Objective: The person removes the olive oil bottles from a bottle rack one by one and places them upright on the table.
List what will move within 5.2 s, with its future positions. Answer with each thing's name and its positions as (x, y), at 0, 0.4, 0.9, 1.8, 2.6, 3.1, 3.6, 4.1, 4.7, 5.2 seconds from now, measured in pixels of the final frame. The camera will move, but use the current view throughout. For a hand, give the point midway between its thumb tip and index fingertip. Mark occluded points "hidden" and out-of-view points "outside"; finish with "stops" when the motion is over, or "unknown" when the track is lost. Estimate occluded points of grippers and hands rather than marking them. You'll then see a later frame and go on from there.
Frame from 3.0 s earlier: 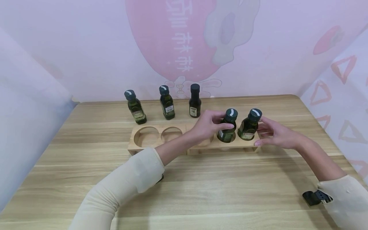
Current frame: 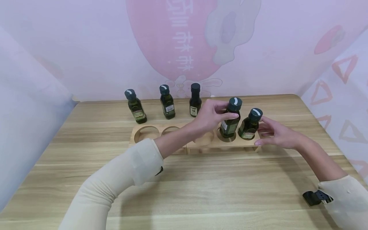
green olive oil bottle: (231, 118) (230, 116) (228, 109) (223, 102) stops
left hand: (231, 111) (231, 108) (228, 102) (221, 95) (219, 92) (218, 93) (218, 93) (220, 93) (220, 92) (218, 91)

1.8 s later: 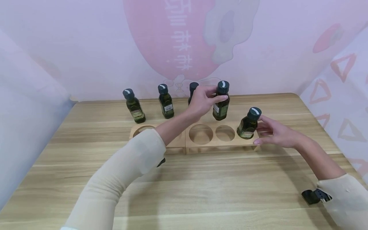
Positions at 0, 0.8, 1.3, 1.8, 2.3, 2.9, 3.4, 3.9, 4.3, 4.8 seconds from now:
left hand: (220, 94) (217, 91) (217, 92) (217, 93) (219, 92) (218, 91) (216, 90) (209, 99) (202, 109) (180, 115)

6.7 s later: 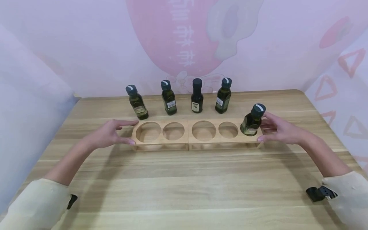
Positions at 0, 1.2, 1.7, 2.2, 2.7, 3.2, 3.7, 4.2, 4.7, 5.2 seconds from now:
green olive oil bottle: (252, 121) (252, 121) (252, 121) (252, 121) (253, 121) (254, 120) (257, 117) (262, 112) (266, 103) (262, 97)
right hand: (247, 127) (253, 119) (244, 121) (243, 121) (243, 122) (245, 121) (250, 116) (256, 111) (259, 102) (256, 94)

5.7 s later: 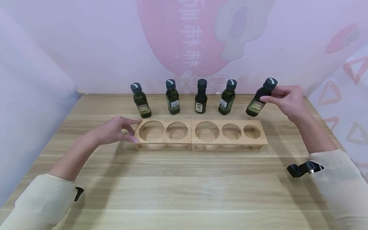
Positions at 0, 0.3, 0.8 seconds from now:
green olive oil bottle: (260, 98) (258, 98) (253, 100)
right hand: (254, 95) (251, 94) (246, 95)

